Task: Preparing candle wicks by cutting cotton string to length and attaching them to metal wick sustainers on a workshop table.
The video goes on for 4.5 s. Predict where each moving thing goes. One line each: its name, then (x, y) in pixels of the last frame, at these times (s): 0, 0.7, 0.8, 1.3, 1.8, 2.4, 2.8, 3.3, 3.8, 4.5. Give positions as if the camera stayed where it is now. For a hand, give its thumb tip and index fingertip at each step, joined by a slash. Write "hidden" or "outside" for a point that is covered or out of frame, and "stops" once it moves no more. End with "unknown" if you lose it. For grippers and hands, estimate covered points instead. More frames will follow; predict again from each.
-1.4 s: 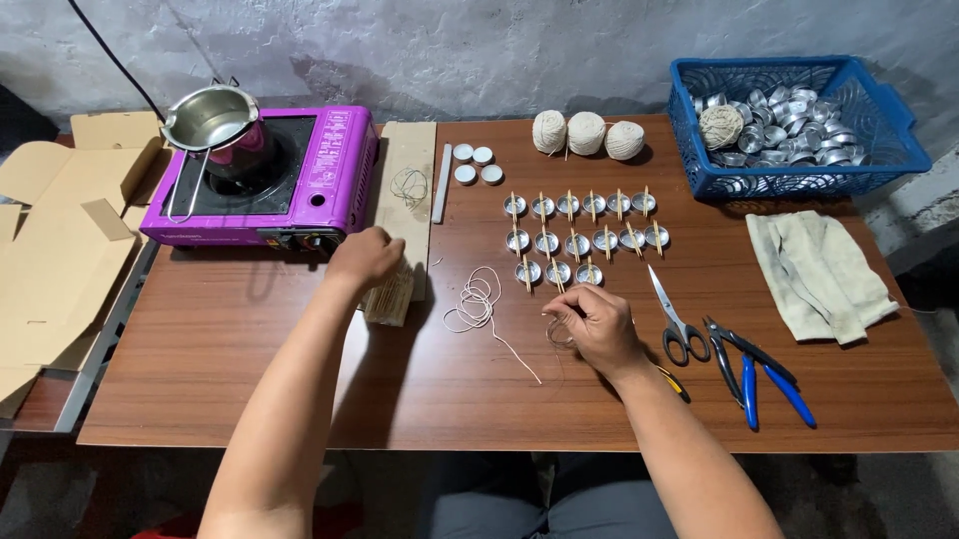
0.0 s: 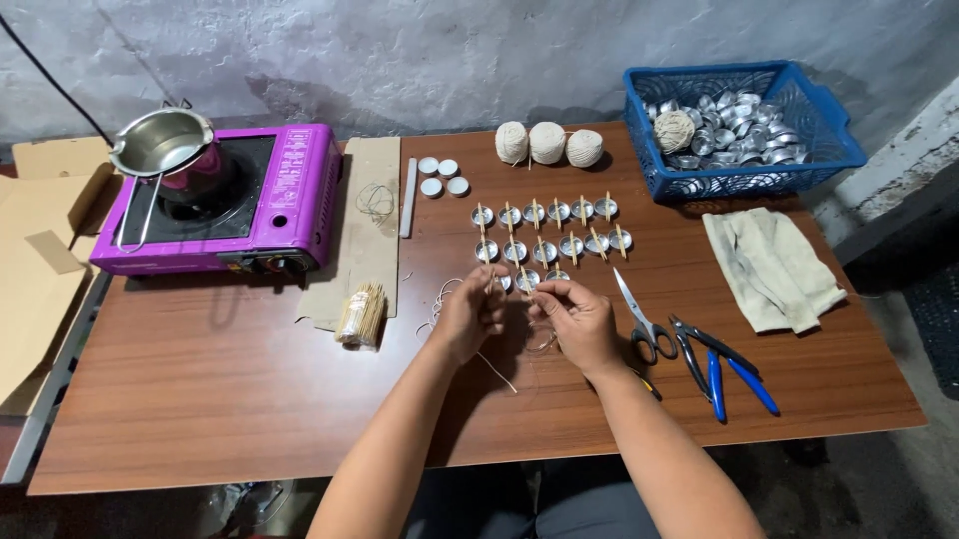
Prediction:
thin wooden toothpicks (wick holder): (491, 281) (517, 303) (521, 304) (519, 310) (514, 310) (523, 309) stops
left hand: (488, 274)/(500, 271) (515, 316)/(535, 316) (520, 318)/(537, 323) (519, 320)/(523, 334) (515, 319)/(519, 314) (526, 319)/(527, 315) (521, 319)/(531, 314) (524, 314)/(527, 317) stops
right hand: (529, 295)/(529, 294) (536, 293)/(537, 286) (530, 296)/(532, 289) (523, 302)/(512, 298) (519, 307)/(508, 296) (525, 307)/(522, 291) (527, 305)/(524, 285) (526, 306)/(526, 285) (521, 313)/(516, 304) (522, 312)/(519, 310)

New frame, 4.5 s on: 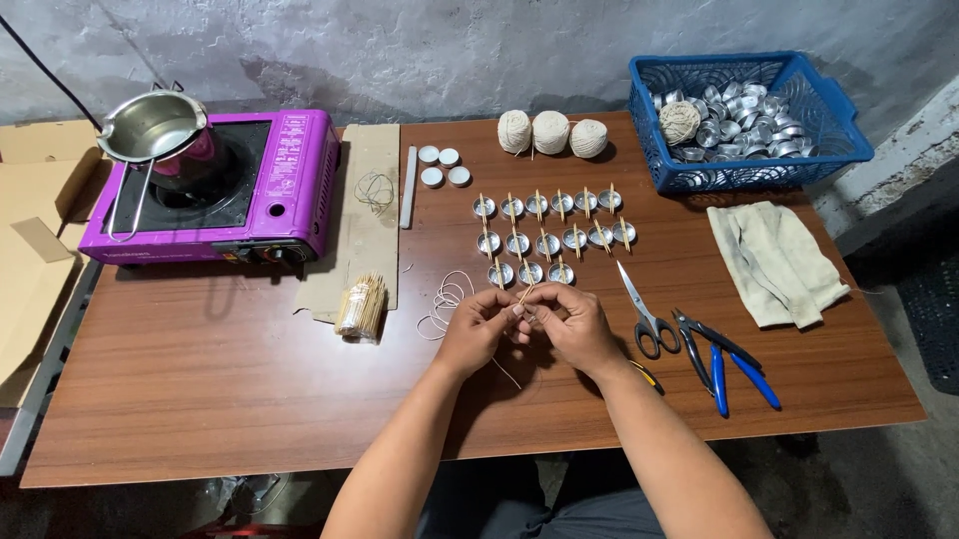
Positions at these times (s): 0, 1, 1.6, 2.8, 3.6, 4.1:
thin wooden toothpicks (wick holder): (523, 296) (526, 307) (467, 269) (443, 259) (458, 262) (512, 294)
left hand: (525, 309)/(527, 310) (527, 316)/(529, 318) (470, 278)/(474, 279) (447, 271)/(454, 273) (461, 277)/(465, 280) (512, 307)/(513, 313)
right hand: (526, 306)/(522, 304) (526, 305)/(520, 305) (578, 261)/(571, 245) (482, 404)/(485, 401) (509, 456)/(501, 453) (550, 296)/(544, 284)

